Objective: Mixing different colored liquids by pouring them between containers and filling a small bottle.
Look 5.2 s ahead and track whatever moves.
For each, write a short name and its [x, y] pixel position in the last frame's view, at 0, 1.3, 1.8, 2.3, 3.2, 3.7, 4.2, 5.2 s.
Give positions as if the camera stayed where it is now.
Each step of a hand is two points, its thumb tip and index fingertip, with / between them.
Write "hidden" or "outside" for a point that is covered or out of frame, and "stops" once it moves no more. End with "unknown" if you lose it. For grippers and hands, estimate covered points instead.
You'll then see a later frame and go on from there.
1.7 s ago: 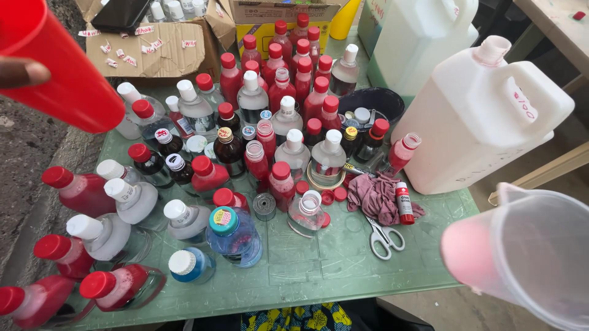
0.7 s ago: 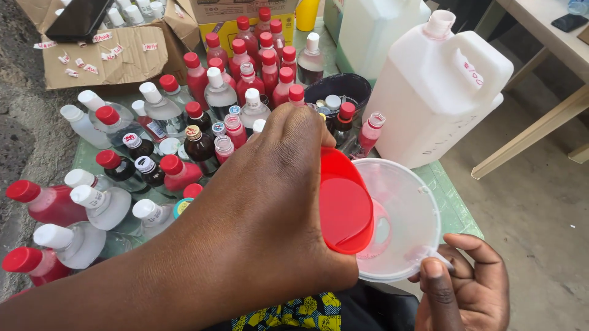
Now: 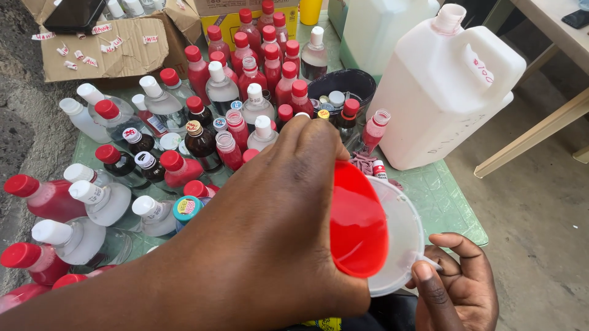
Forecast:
red plastic cup: [352, 219] [301, 243] stops
clear plastic measuring jug: [394, 234] [572, 1] outside outside outside stops
left hand: [346, 290]/[332, 191] [329, 280]/[288, 205] [327, 275]/[288, 210] [327, 281]/[288, 206] stops
right hand: [420, 267]/[435, 239] outside outside/[551, 5] outside outside outside outside outside

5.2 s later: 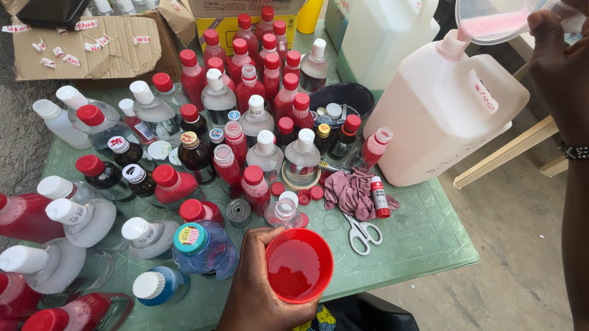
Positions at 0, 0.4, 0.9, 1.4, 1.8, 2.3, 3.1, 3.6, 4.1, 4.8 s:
red plastic cup: [299, 266] [299, 266] [298, 266] [298, 265] [297, 265] [297, 266] [297, 266] [296, 268] [290, 264] [322, 265]
clear plastic measuring jug: [502, 18] [499, 18] [494, 16] [489, 16] [487, 14] [486, 14] [495, 9] [507, 111] [518, 219] [381, 249]
left hand: [325, 307]/[283, 227] [323, 307]/[283, 227] [324, 307]/[282, 227] [323, 305]/[282, 227] [322, 302]/[282, 228] [323, 305]/[281, 228] [324, 306]/[281, 229] [324, 306]/[280, 229] [318, 302]/[275, 230] [342, 295]/[308, 221]
right hand: [543, 9]/[551, 7] [537, 13]/[546, 10] [526, 18]/[543, 11] [519, 20]/[536, 19] [512, 21]/[528, 16] [508, 20]/[522, 9] [522, 21]/outside unknown

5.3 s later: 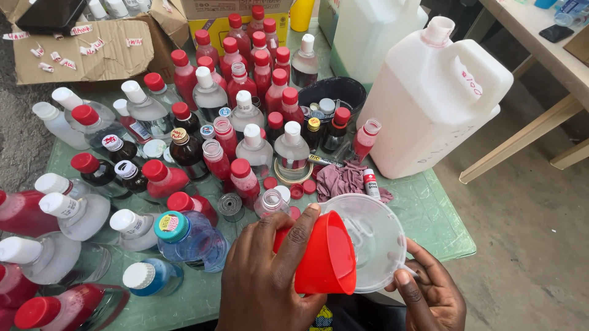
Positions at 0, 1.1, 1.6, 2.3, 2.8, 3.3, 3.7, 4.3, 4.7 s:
red plastic cup: [319, 255] [294, 250] [284, 248] stops
clear plastic measuring jug: [366, 241] [404, 228] [440, 142] outside outside stops
left hand: [322, 283]/[311, 205] [317, 281]/[278, 214] [309, 275]/[273, 217] [306, 276]/[262, 230] [305, 277]/[268, 229] stops
right hand: [400, 272]/[405, 240] [473, 265]/[465, 226] unknown

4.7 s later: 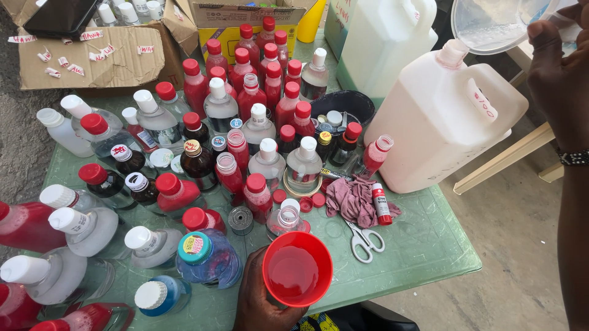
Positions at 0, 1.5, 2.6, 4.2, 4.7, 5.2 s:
clear plastic measuring jug: [498, 24] [489, 21] [480, 18] hidden hidden hidden
right hand: [540, 20]/[553, 21] [518, 32]/outside [507, 33]/[514, 6] unknown

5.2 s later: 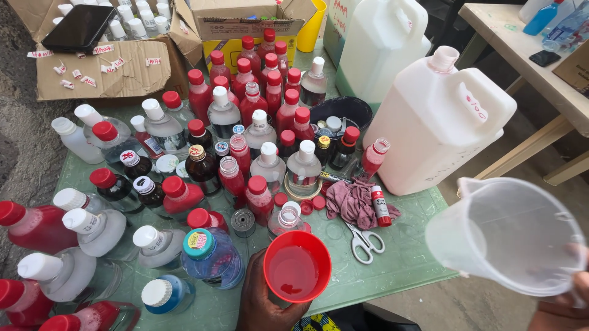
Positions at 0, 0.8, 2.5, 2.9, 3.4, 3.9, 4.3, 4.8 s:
red plastic cup: [296, 267] [295, 270] outside outside [26, 160] [24, 164] [33, 164] [33, 165]
clear plastic measuring jug: hidden [370, 255] [354, 240] [354, 240] [354, 240] [354, 240] [354, 240] [352, 236]
left hand: [317, 295]/[279, 246] [316, 296]/[280, 248] outside [24, 166]/outside [59, 184]/[41, 158] [61, 195]/[53, 171] [58, 200]/[58, 171] outside

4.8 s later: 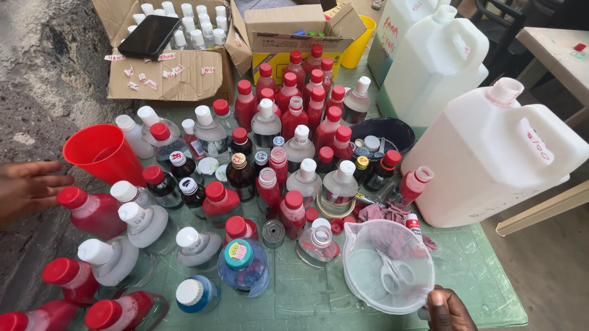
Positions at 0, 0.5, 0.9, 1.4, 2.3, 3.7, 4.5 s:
clear plastic measuring jug: [388, 265] [378, 282] [351, 288] [354, 293] [367, 296] stops
left hand: [42, 173]/[60, 165] [29, 292]/[50, 247] outside outside/[321, 319] outside/[326, 309] [243, 294]/[191, 257] [260, 285]/[220, 239]
right hand: [437, 295]/[424, 306] [433, 300]/[408, 299] [405, 302]/[386, 297] [414, 309]/[397, 318] [421, 305]/[411, 320] [502, 303]/[472, 296] [564, 297]/[522, 280]

